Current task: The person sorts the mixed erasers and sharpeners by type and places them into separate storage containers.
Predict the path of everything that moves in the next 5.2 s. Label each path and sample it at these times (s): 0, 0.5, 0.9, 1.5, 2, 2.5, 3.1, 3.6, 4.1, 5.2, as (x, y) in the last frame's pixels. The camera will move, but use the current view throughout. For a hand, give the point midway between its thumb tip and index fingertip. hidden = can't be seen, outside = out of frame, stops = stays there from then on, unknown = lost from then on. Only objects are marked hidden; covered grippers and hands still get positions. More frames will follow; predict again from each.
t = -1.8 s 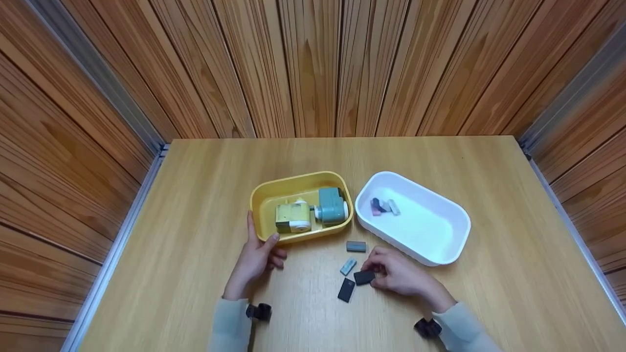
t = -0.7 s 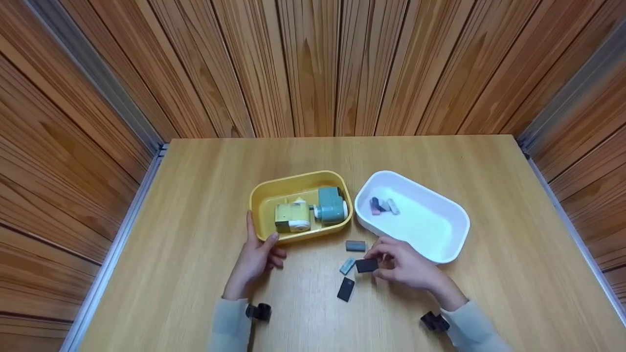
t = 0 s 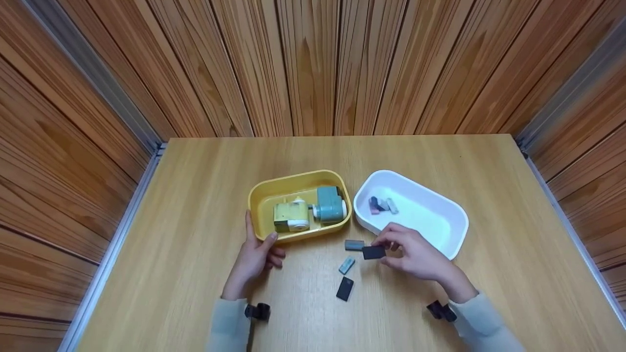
black rectangular eraser: (374, 252) (383, 240) (387, 234) (392, 227) (398, 221) (401, 213) (397, 204) (391, 198) (386, 197) (390, 201)
right hand: (380, 255) (389, 243) (393, 237) (399, 230) (404, 223) (408, 215) (404, 206) (398, 199) stops

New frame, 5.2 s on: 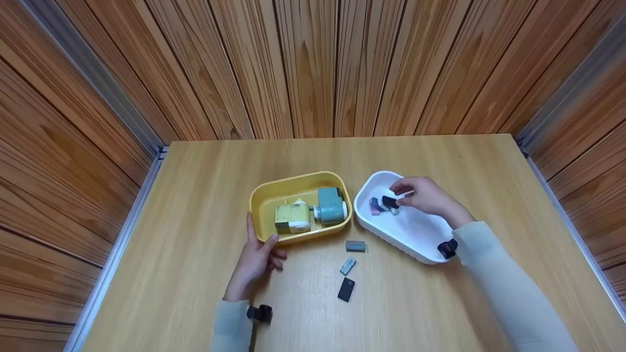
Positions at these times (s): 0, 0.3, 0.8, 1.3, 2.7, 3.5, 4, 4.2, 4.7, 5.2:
black rectangular eraser: (346, 289) (346, 289) (346, 289) (346, 289) (347, 292) (347, 292) (346, 292) (346, 290) (349, 278) (355, 261)
right hand: (398, 197) (395, 197) (379, 215) (360, 248) (351, 289) (352, 292) (352, 292) (353, 290) (355, 279) (361, 263)

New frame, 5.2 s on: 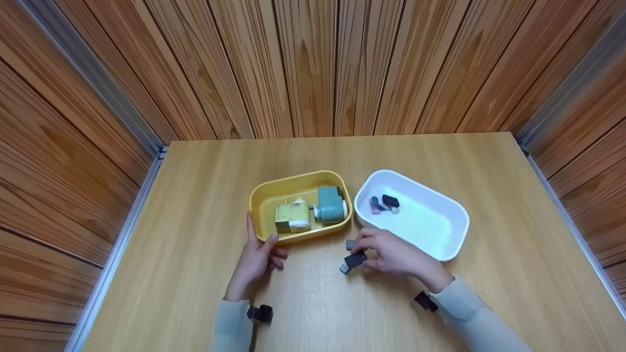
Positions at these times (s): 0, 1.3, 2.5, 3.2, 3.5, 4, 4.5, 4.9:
black rectangular eraser: (355, 260) (386, 219) (385, 194) (381, 198) stops
right hand: (361, 262) (390, 221) (390, 196) (388, 198) (389, 195) (388, 193) (379, 202) (372, 216)

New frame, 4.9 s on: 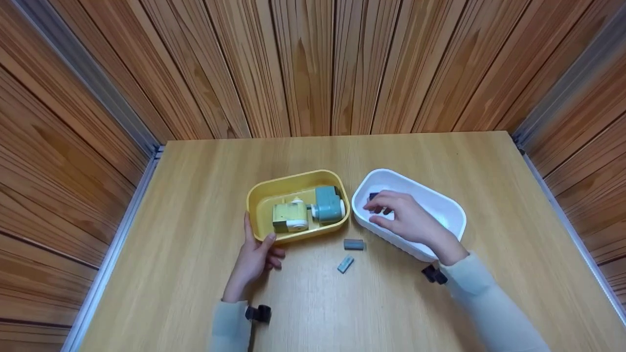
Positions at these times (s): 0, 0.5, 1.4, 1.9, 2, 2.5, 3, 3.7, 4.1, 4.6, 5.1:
right hand: (370, 216) (360, 236) (354, 249) (357, 252) (356, 253) (359, 254) (360, 255) (359, 254) (358, 253) (356, 254) (361, 245)

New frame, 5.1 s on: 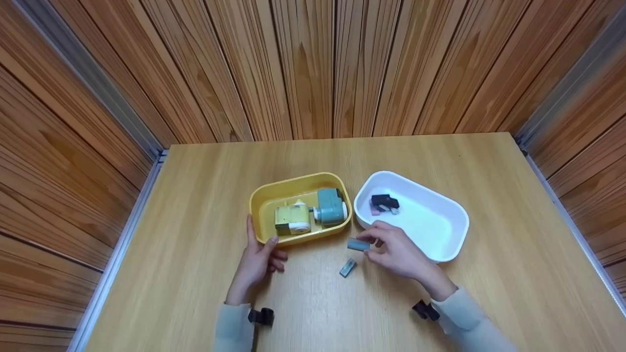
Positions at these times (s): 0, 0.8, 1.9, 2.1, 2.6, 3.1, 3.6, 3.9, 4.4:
grey-blue eraser: (359, 244) (371, 231) (387, 204) (386, 200) (388, 192) (384, 194) stops
right hand: (364, 248) (377, 233) (392, 205) (394, 201) (396, 192) (392, 193) (393, 193) (396, 190) (385, 200)

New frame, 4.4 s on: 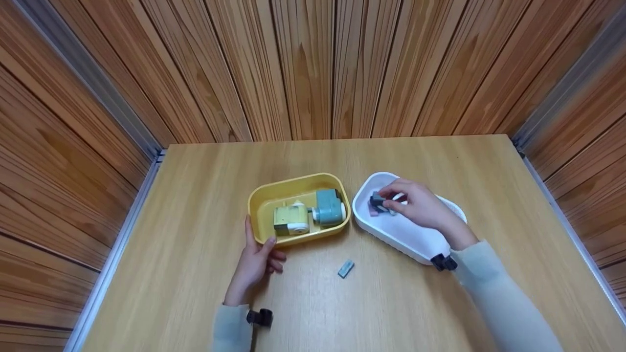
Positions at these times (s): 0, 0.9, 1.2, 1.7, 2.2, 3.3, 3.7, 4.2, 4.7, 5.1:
small light teal eraser: (346, 269) (346, 269) (346, 269) (346, 269) (346, 268) (347, 263) (350, 252) (377, 216) (386, 191) (389, 194)
right hand: (384, 201) (352, 249) (352, 251) (350, 262) (352, 266) (352, 265) (355, 254) (381, 219) (391, 193) (397, 195)

